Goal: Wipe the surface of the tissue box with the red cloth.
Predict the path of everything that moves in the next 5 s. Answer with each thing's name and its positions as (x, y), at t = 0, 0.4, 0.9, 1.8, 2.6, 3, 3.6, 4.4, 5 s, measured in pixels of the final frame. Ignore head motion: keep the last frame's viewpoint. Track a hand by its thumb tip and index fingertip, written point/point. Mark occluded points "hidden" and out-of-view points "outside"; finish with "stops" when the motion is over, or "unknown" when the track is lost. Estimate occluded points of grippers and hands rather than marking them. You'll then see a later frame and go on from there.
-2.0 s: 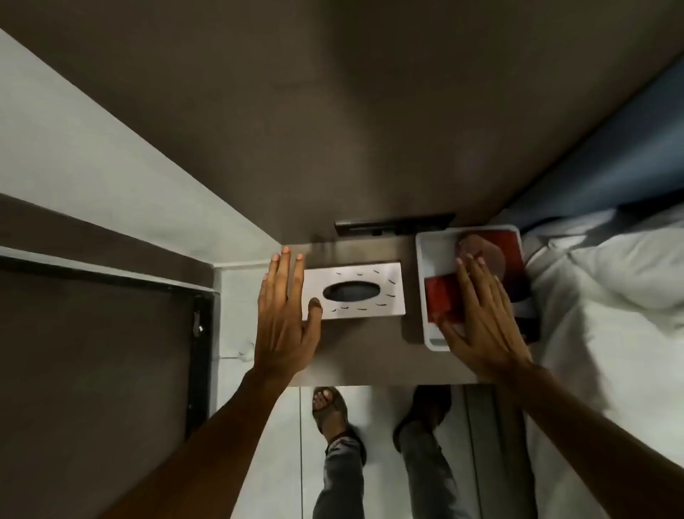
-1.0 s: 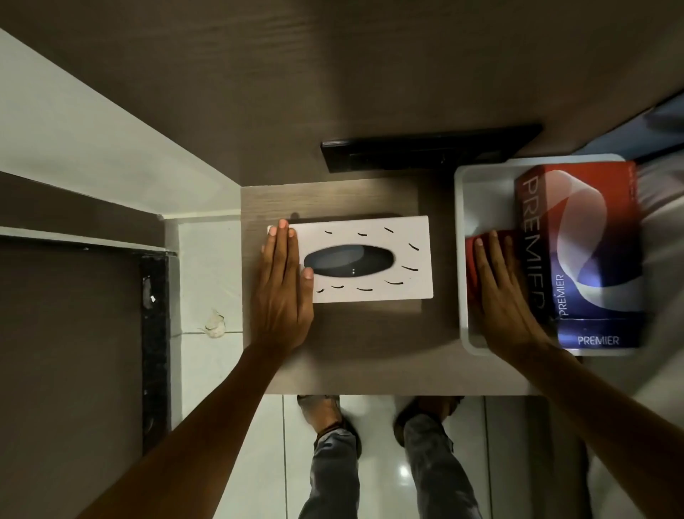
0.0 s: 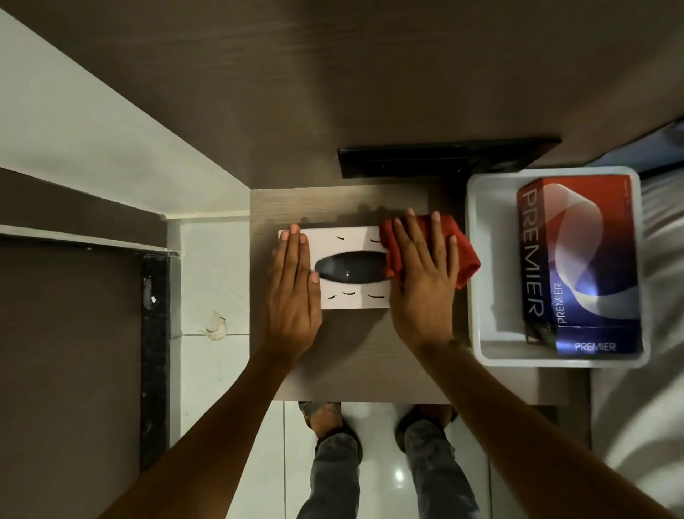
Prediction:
red cloth: (430, 248) (383, 242) (358, 236) (427, 284) (382, 292) (383, 297) (373, 294) (365, 293) (372, 291)
right hand: (393, 261)/(403, 221) (368, 275)/(353, 228) (348, 270)/(328, 226) (413, 313)/(401, 272) (371, 329)/(346, 288) (376, 332)/(349, 295) (371, 332)/(334, 299) (366, 332)/(330, 295) (378, 331)/(340, 300)

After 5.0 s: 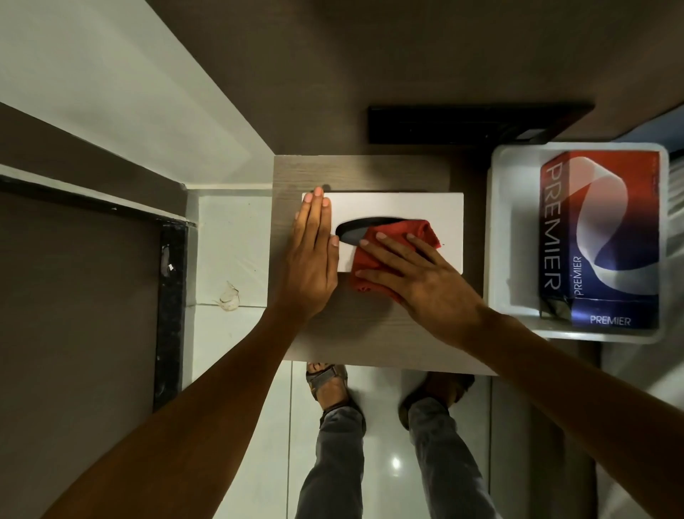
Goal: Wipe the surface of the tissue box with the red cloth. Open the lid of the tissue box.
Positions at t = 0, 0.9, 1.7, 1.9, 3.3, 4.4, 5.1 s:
red cloth: (394, 255) (421, 196) (559, 237) (568, 234) (528, 262) stops
left hand: (332, 236)/(321, 200) (331, 235)/(320, 201) (335, 235)/(322, 201) (336, 235)/(322, 201) (344, 223)/(315, 216) (345, 221)/(316, 211) (345, 220)/(317, 204)
right hand: (397, 296)/(362, 263) (381, 223)/(387, 181) (577, 232)/(573, 209) (545, 254)/(548, 212) (415, 228)/(456, 223) (413, 221)/(453, 223) (421, 230)/(464, 224)

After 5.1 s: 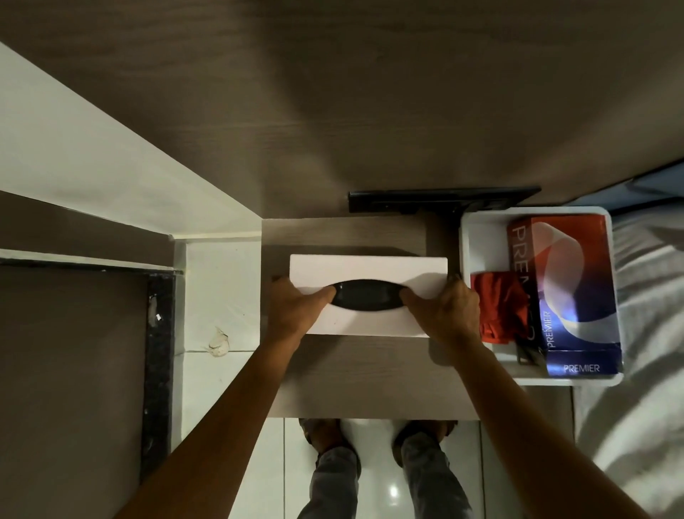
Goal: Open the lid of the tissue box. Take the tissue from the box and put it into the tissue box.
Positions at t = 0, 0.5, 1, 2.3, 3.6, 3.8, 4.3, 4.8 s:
white tissue box lid with oval slot: (368, 295) (365, 402) (363, 375) (361, 368) stops
stack of white tissues: hidden hidden hidden hidden (564, 338) (584, 347) outside outside
red and blue Premier carton: (566, 293) (566, 293) (566, 293) (566, 293) (616, 279) (611, 280) (597, 276) (577, 286)
left hand: (330, 285)/(303, 269) (328, 397)/(293, 377) (330, 369)/(300, 356) (536, 369)/(550, 332) (638, 329)/(622, 304) (623, 331)/(619, 308) (604, 339)/(608, 317) (571, 371)/(594, 340)
right hand: (401, 291)/(439, 281) (401, 411)/(441, 377) (396, 370)/(434, 348) (574, 421)/(585, 392) (582, 364)/(582, 317) (608, 384)/(596, 345) outside outside

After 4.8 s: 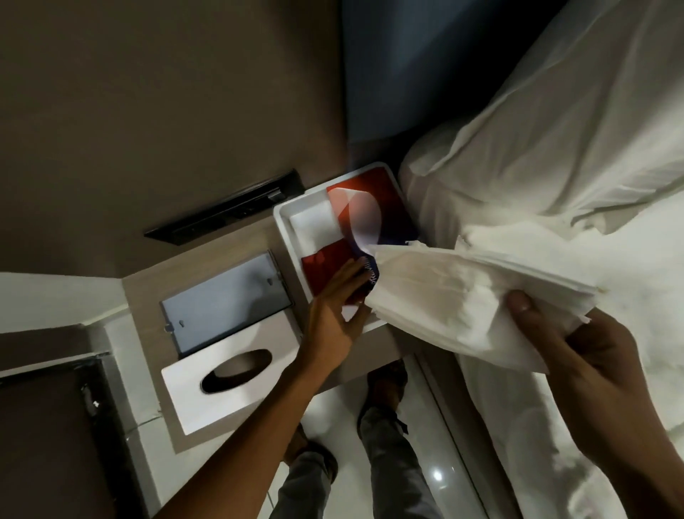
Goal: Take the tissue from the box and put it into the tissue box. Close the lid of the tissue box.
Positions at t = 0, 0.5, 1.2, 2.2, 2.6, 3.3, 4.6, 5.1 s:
white tissue box lid with oval slot: (235, 371) (235, 371) (235, 371) (235, 371) (235, 371) (236, 370) (209, 302) (212, 303)
stack of white tissues: (479, 305) (236, 327) (201, 331) (223, 299) (217, 299) (208, 304) stops
left hand: (367, 304)/(369, 273) (139, 329)/(218, 304) (170, 347)/(168, 331) (194, 305)/(182, 304) (184, 310)/(160, 301) (209, 381)/(179, 385) (172, 312)/(151, 310) (178, 312)/(154, 309)
right hand: (519, 303)/(497, 294) (280, 306)/(267, 301) (226, 305)/(239, 293) (252, 288)/(258, 258) (253, 290)/(269, 261) (257, 364)/(300, 331) (236, 289)/(277, 264) (239, 290)/(275, 265)

